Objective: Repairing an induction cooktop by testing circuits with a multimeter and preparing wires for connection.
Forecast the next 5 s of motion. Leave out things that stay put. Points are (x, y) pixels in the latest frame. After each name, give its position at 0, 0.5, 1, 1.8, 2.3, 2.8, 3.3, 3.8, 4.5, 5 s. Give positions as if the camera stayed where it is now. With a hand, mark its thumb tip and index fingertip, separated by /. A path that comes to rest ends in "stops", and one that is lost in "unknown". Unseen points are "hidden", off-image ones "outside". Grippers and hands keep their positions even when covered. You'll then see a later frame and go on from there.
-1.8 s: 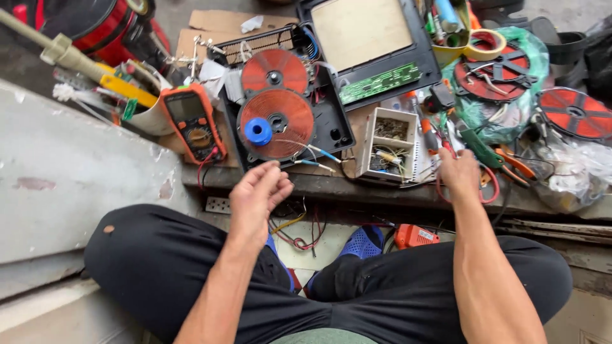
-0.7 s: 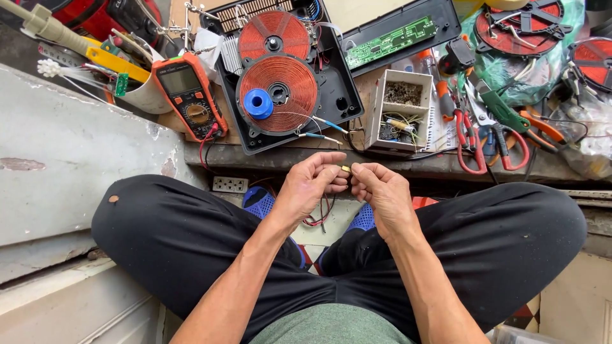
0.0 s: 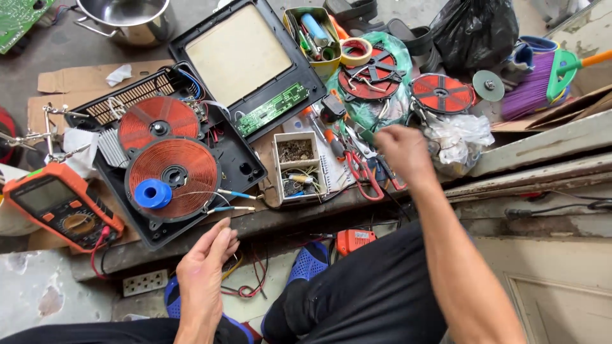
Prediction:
small brass terminal connector: (237, 234) (231, 235) (241, 243) (226, 264) stops
green utility knife: (365, 135) (369, 129) (319, 261) (247, 265) (232, 271) stops
left hand: (226, 235)/(228, 223) (229, 244)/(233, 243) (238, 250)/(242, 248) (225, 271)/(228, 266) stops
right hand: (378, 141)/(373, 142) (375, 137)/(380, 133) (311, 222)/(298, 206) (247, 272)/(239, 268) (236, 273)/(233, 271) (235, 275)/(232, 275) stops

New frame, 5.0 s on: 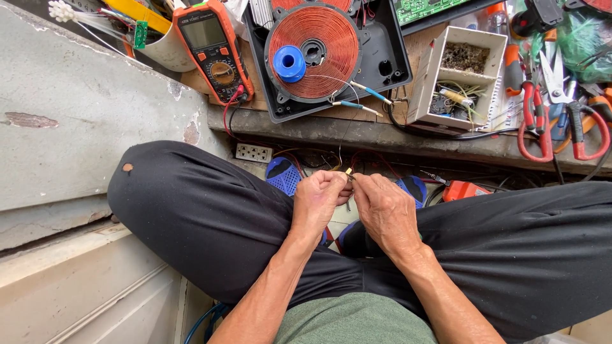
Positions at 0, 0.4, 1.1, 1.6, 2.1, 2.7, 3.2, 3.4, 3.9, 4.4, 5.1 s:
green utility knife: (352, 178) (356, 174) (351, 178) (352, 177) (351, 177) (364, 170) (353, 177) stops

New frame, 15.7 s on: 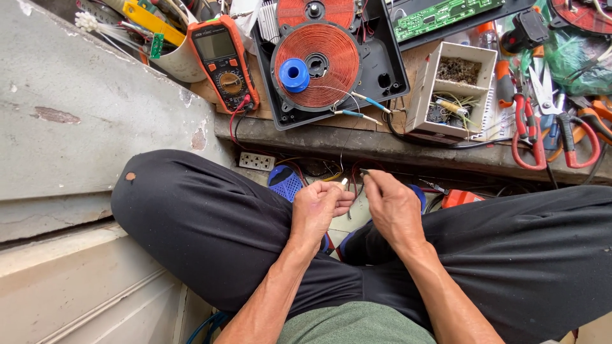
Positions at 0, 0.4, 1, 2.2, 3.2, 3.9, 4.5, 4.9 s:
small brass terminal connector: (344, 182) (343, 179) (351, 181) (349, 180) (342, 171) stops
green utility knife: (364, 173) (386, 229) (376, 227) (375, 233) (348, 176) (344, 177) (344, 176) (349, 173)
left hand: (342, 190)/(344, 187) (341, 186)/(342, 185) (347, 188)/(349, 187) (344, 185)/(347, 185) (339, 179)/(340, 177) stops
right hand: (368, 180)/(362, 178) (383, 186)/(369, 184) (358, 190)/(354, 170) (354, 191)/(343, 179) (353, 180)/(348, 175) (349, 181)/(344, 176) (350, 182)/(344, 176) (355, 178)/(350, 171)

